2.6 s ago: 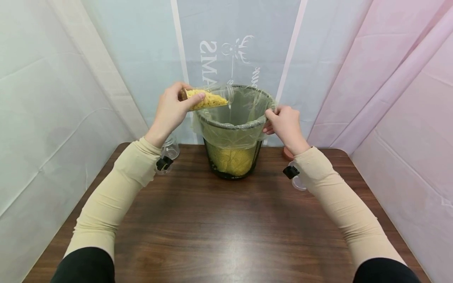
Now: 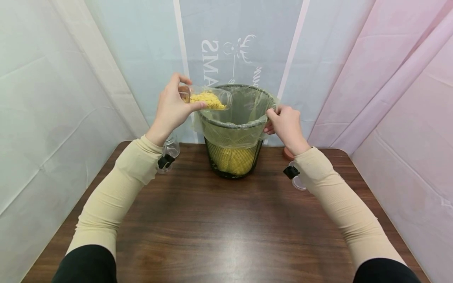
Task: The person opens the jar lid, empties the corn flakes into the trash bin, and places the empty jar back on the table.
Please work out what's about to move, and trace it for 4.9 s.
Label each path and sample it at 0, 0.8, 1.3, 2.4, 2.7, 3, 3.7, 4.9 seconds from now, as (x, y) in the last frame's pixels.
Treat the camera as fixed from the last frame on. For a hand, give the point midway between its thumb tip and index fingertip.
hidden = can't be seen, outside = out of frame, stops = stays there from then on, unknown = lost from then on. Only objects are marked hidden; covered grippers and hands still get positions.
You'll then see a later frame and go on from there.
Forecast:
left hand: (200, 92) (201, 92) (202, 92) (202, 87) (203, 86) (203, 85) (205, 84) (209, 86)

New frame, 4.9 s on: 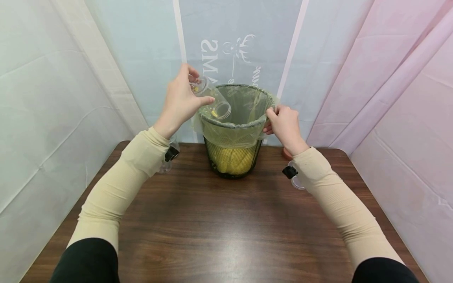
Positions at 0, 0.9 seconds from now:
tall clear plastic jar: (210, 97) (221, 97)
left hand: (209, 85) (229, 92)

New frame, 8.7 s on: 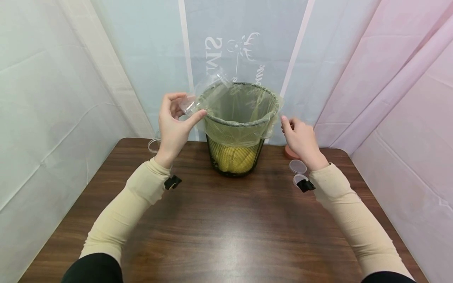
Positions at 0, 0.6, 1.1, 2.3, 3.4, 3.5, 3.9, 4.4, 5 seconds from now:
tall clear plastic jar: (205, 94) (196, 101) (184, 105) (173, 125) (164, 146) (164, 149) (157, 156) (154, 164) (154, 168)
left hand: (197, 101) (192, 107) (185, 113) (179, 133) (173, 153) (173, 154) (166, 161) (160, 169) (159, 175)
right hand: (288, 123) (287, 131) (283, 140) (283, 160) (278, 178) (279, 180) (282, 183) (288, 185) (295, 185)

